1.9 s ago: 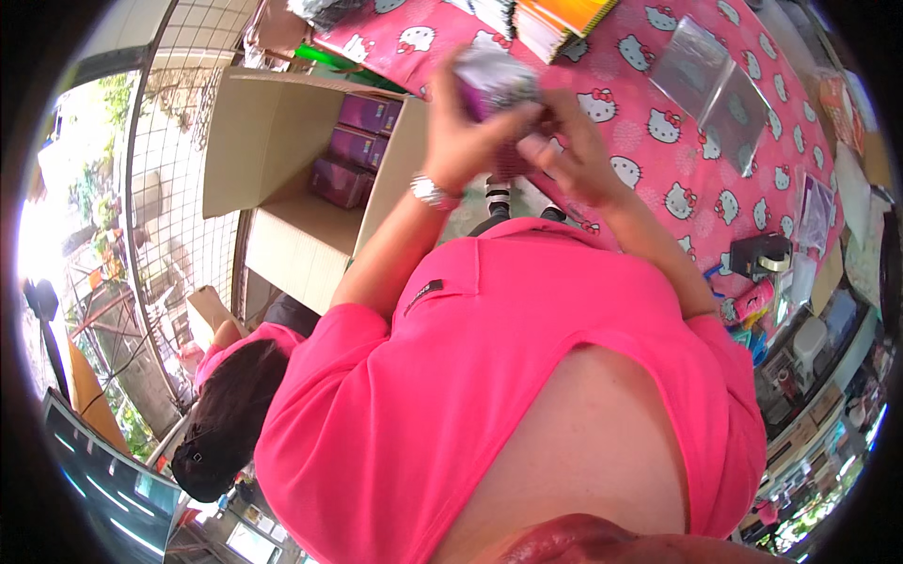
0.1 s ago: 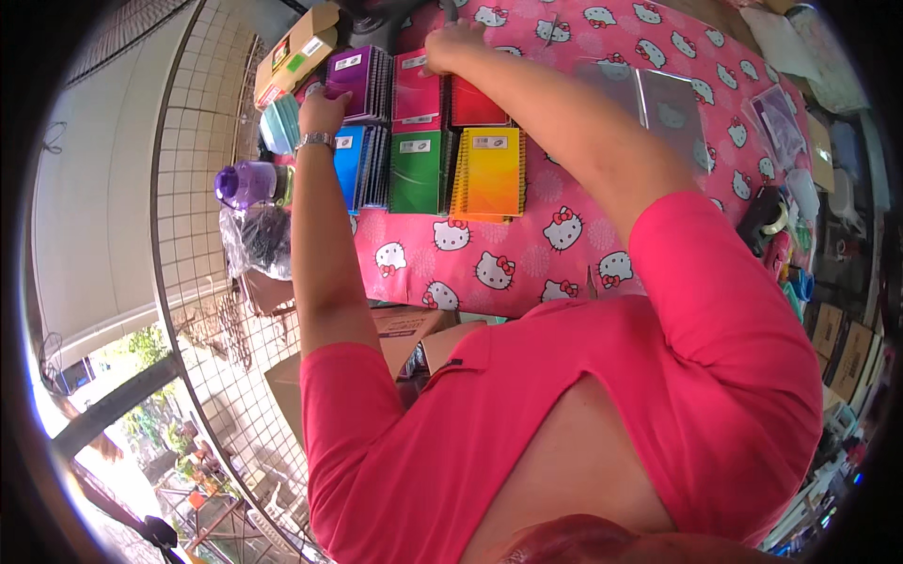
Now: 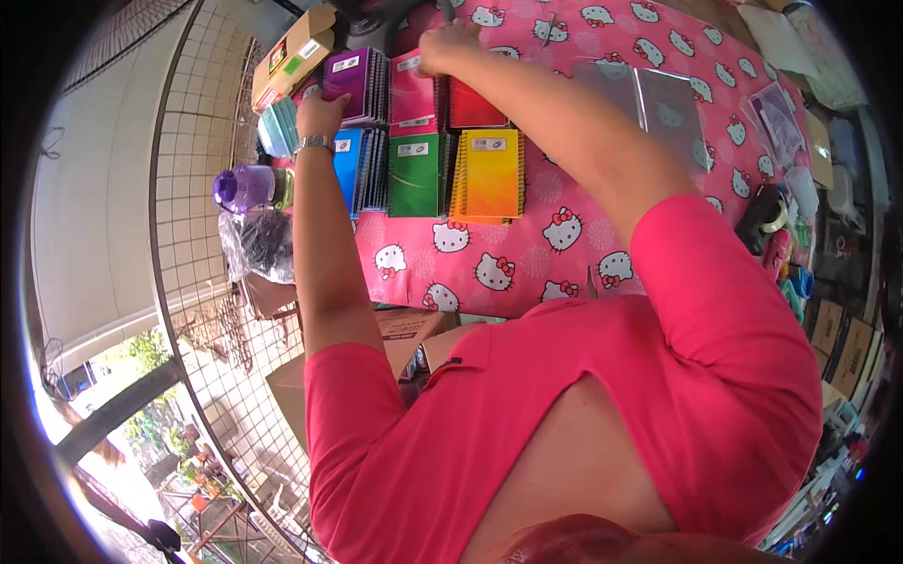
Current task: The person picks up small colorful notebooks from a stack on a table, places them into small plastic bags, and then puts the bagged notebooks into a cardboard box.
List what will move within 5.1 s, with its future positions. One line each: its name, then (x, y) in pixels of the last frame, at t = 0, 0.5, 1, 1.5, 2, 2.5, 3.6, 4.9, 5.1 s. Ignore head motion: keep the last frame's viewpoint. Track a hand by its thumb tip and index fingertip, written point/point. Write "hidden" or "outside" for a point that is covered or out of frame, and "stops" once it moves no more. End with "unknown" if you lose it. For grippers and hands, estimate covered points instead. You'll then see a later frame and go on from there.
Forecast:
bundle of small spiral notebooks: (348, 83) (332, 104) (413, 227) (444, 284) (419, 275) (406, 277) (589, 237) (562, 256) (651, 226)
pink spiral notebooks: (413, 90) (480, 84) (427, 110) (444, 281) hidden hidden hidden hidden hidden
yellow spiral notebooks: (490, 172) (490, 172) (490, 172) (470, 178) (419, 271) (415, 237) hidden hidden hidden
green spiral notebooks: (415, 175) (415, 175) (415, 175) (415, 175) (411, 165) (402, 286) hidden hidden hidden
left hand: (345, 96)/(324, 90) (341, 118)/(332, 108) (380, 237)/(396, 212) (421, 286)/(429, 268) (406, 288)/(409, 271) (381, 299)/(394, 270) (593, 272)/(577, 228) (563, 270)/(559, 239) (615, 234)/(616, 196)
right hand: (426, 65)/(433, 45) (480, 71)/(514, 50) (409, 90)/(425, 49) (478, 184)/(488, 154) (412, 151)/(429, 112) (338, 172)/(366, 108) (607, 273)/(617, 207) (579, 277)/(582, 236) (648, 247)/(669, 212)

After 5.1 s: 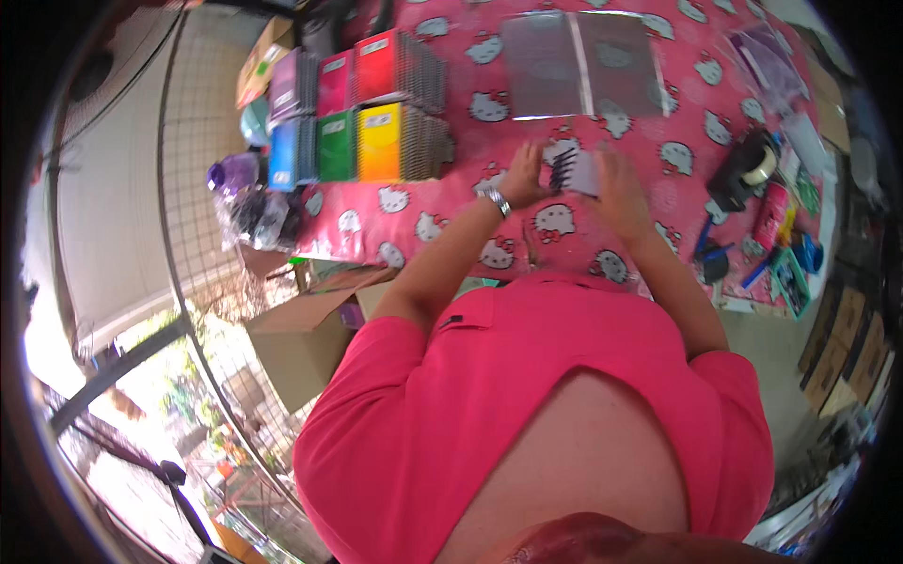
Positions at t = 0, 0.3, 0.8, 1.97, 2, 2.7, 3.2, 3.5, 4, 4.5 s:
bundle of small spiral notebooks: (577, 172) (663, 175) (663, 178) (558, 185) (558, 184) (561, 192) (568, 186) (566, 192) (569, 181) (572, 181)
clear plastic bag: hidden (619, 55) (615, 58) (565, 193) (564, 193) (564, 191) (570, 187) (566, 192) (581, 174) (584, 176)
left hand: (555, 187)/(550, 146) (644, 108)/(633, 89) (579, 60)/(587, 59) (559, 272)/(561, 257) (559, 271)/(561, 256) (531, 211)/(531, 195) (577, 239)/(575, 206) (556, 184)/(553, 166) (555, 190)/(555, 173) (549, 183)/(544, 180)
right hand: (577, 196)/(598, 155) (652, 190)/(684, 164) (648, 193)/(677, 165) (566, 172)/(586, 178) (565, 171)/(585, 178) (577, 194)/(579, 181) (549, 130)/(547, 121) (560, 161)/(550, 152) (563, 215)/(564, 199) (551, 223)/(563, 185)

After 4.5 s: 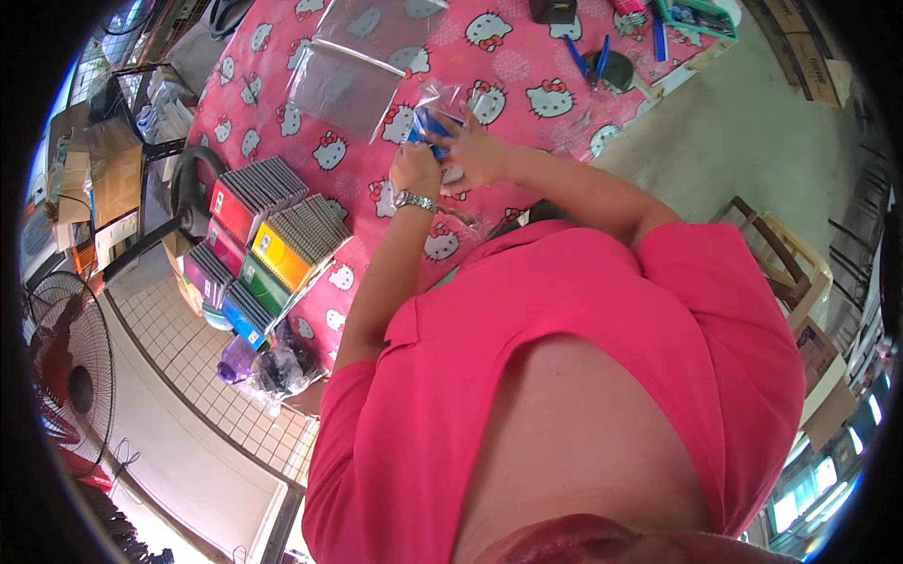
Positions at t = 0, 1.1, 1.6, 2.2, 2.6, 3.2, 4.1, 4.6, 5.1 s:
bundle of small spiral notebooks: (436, 133) (433, 142) (431, 143) (444, 156) (449, 164) (437, 154) (444, 156) (447, 152) (426, 176)
clear plastic bag: (440, 120) (432, 138) (433, 129) (444, 148) (446, 156) (437, 151) (444, 156) (447, 152) (425, 172)
left hand: (425, 151)/(421, 154) (460, 164)/(437, 148) (407, 145)/(401, 149) (414, 157)/(426, 137) (432, 162)/(434, 140) (437, 169)/(430, 164) (431, 160)/(422, 144) (413, 176)/(405, 167) (441, 197)/(409, 167)
right hand: (449, 179)/(428, 144) (449, 145)/(440, 131) (446, 164)/(455, 171) (470, 142)/(453, 123) (459, 150)/(450, 141) (457, 156)/(460, 148) (459, 77)/(468, 78) (436, 148)/(432, 119) (463, 183)/(432, 145)

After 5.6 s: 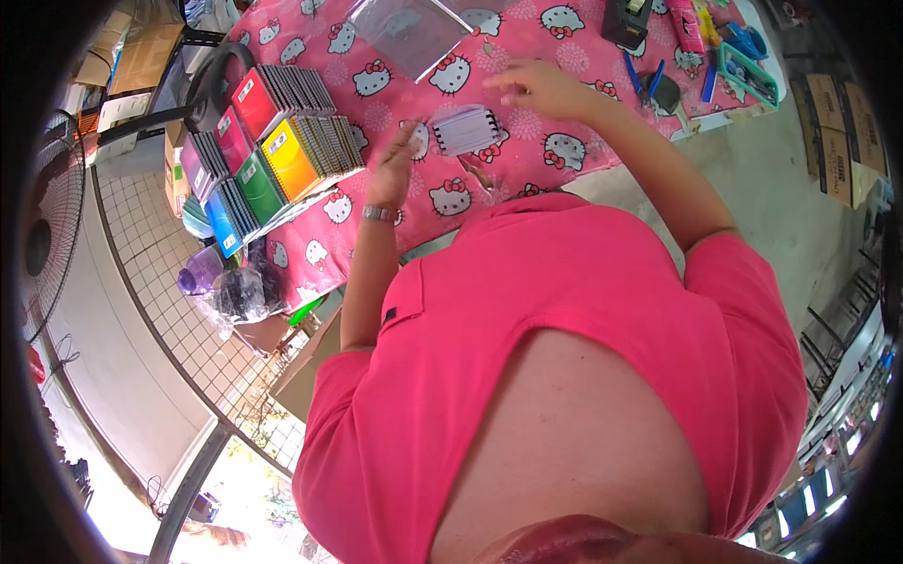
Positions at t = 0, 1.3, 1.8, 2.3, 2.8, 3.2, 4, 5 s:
bundle of small spiral notebooks: (466, 131) (461, 134) (467, 134) (473, 138) (465, 124) (321, 371) hidden hidden
clear plastic bag: (466, 131) (461, 134) (467, 134) (473, 138) (465, 124) (321, 371) hidden hidden
pink spiral notebooks: hidden hidden hidden hidden hidden hidden (223, 170) (238, 142)
left hand: (420, 140)/(424, 117) (461, 147)/(448, 141) (452, 144)/(445, 124) (453, 137)/(448, 124) (446, 131)/(414, 132) (336, 372)/(303, 388) (362, 304)/(358, 319) (216, 144)/(199, 147)
right hand: (503, 107)/(486, 90) (476, 131)/(481, 122) (635, 22)/(634, 24) (463, 106)/(468, 96) (490, 141)/(478, 123) (366, 283)/(328, 280) (355, 157)/(347, 153) (233, 120)/(230, 105)

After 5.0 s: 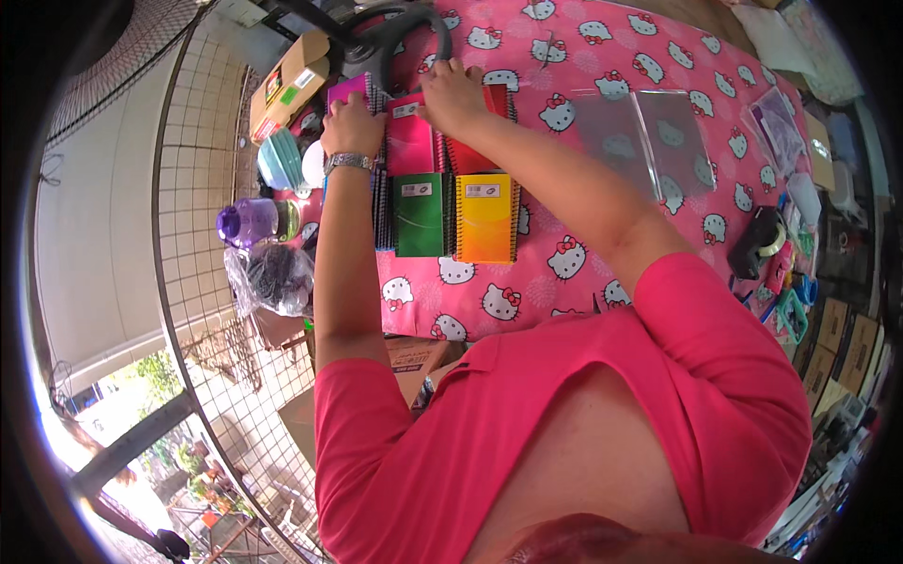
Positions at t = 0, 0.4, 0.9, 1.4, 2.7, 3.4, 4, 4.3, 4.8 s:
bundle of small spiral notebooks: (350, 102) (307, 96) (439, 206) (430, 226) (514, 277) (529, 314) (531, 307) (535, 306) (506, 328)
pink spiral notebooks: (411, 134) (399, 68) (454, 56) (475, 139) (571, 257) (618, 329) (599, 298) (588, 293) (504, 325)
red spiral notebook: (480, 130) (465, 142) (558, 234) (558, 234) (558, 234) (558, 234) (558, 234) (558, 234) (558, 221)
left hand: (381, 114)/(354, 98) (294, 131)/(286, 112) (405, 230)/(396, 218) (417, 241)/(402, 214) (478, 271)/(499, 246) (498, 307)/(516, 292) (520, 301)/(526, 288) (514, 298)/(529, 285) (479, 328)/(460, 301)
right hand: (422, 106)/(428, 86) (412, 44)/(422, 33) (446, 40)/(451, 25) (474, 93)/(463, 75) (581, 215)/(564, 196) (571, 308)/(565, 300) (598, 291)/(610, 257) (577, 297)/(597, 243) (569, 235)/(565, 225)

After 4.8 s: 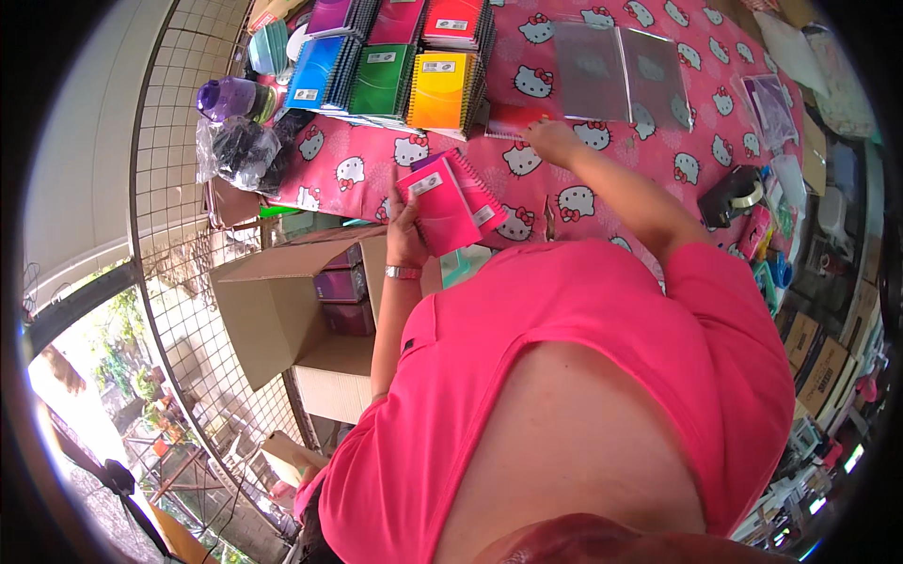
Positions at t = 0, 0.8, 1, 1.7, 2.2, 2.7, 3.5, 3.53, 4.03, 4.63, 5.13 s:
bundle of small spiral notebooks: (446, 203) (431, 156) (418, 165) (431, 196) (386, 173) (376, 189) (509, 182) (520, 180) (539, 170) (535, 184) (635, 185)
red spiral notebook: (519, 121) (424, 155) (410, 165) (449, 184) hidden hidden hidden hidden hidden hidden hidden
red spiral notebook: (454, 18) (460, 8) (467, 1) (414, 204) hidden hidden hidden hidden hidden hidden hidden
yellow spiral notebooks: (439, 90) (439, 90) (439, 90) (451, 87) (380, 169) (382, 212) (514, 143) (524, 147) hidden hidden hidden
green spiral notebooks: (380, 80) (380, 80) (380, 80) (380, 80) (375, 82) (363, 166) hidden hidden hidden hidden hidden
left hand: (416, 194)/(404, 171) (409, 152)/(401, 137) (391, 163)/(393, 148) (400, 196)/(412, 185) (362, 184)/(376, 168) (338, 206)/(358, 180) (504, 188)/(495, 161) (521, 189)/(505, 156) (540, 194)/(529, 155) (531, 202)/(530, 164) (583, 174)/(606, 135)
right hand: (530, 139)/(527, 130) (465, 21)/(487, 16) (477, 3)/outside (464, 72)/(485, 53) (387, 65)/(415, 41) (346, 119)/(333, 88) (530, 197)/(537, 137) (540, 198)/(551, 137) (549, 193)/(564, 152) (550, 204)/(563, 150) (620, 200)/(653, 179)

